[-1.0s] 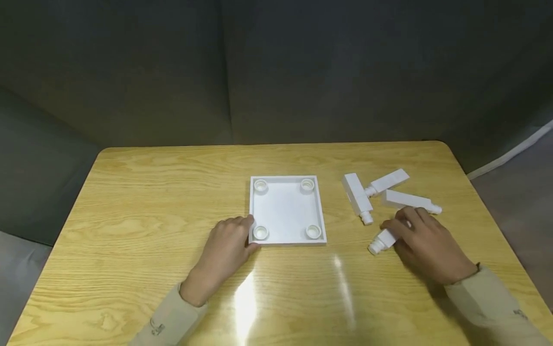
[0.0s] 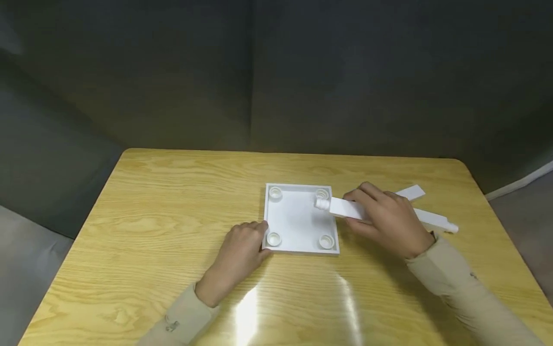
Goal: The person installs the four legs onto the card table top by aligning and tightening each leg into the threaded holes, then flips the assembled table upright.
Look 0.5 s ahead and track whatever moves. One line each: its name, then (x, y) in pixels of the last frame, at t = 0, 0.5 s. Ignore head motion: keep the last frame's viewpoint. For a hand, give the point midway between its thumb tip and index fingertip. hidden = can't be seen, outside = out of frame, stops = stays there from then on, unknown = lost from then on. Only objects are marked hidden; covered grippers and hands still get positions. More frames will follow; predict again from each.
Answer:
white square table leg: (345, 208) (307, 182)
right hand: (352, 208) (316, 184)

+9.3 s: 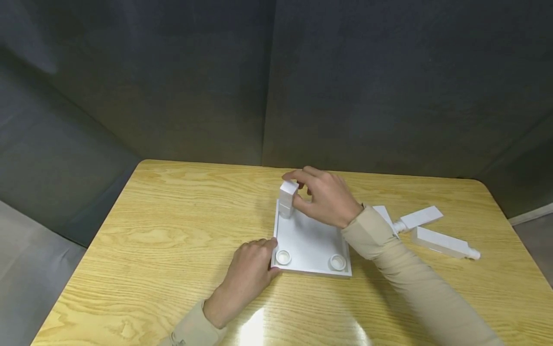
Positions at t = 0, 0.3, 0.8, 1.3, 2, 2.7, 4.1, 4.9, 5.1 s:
right hand: (297, 186) (298, 187) (298, 187) (298, 188) (298, 188) (295, 186) (295, 185) (301, 187) (311, 187)

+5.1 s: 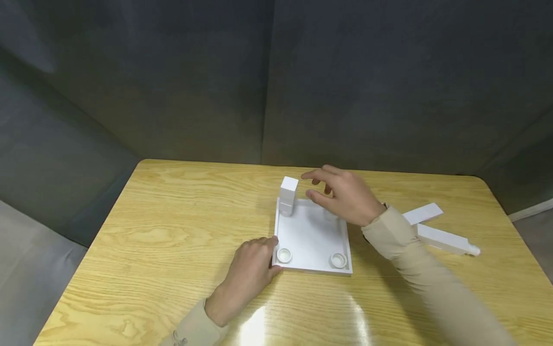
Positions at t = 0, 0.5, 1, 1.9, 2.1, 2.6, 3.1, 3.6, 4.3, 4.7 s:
right hand: (311, 185) (331, 191) (341, 196) (354, 201) (357, 201) (366, 204) (376, 206) stops

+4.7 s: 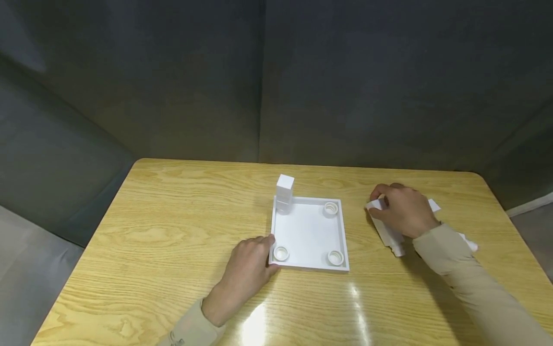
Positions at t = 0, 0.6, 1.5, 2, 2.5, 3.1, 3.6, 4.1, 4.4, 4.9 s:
white square table leg: (385, 227) (377, 215) (356, 192) (344, 191) (340, 190) (336, 196) stops
right hand: (375, 205) (381, 199) (367, 185) (355, 186) (351, 187) (346, 190) (347, 191) (350, 190) (350, 190) (354, 187)

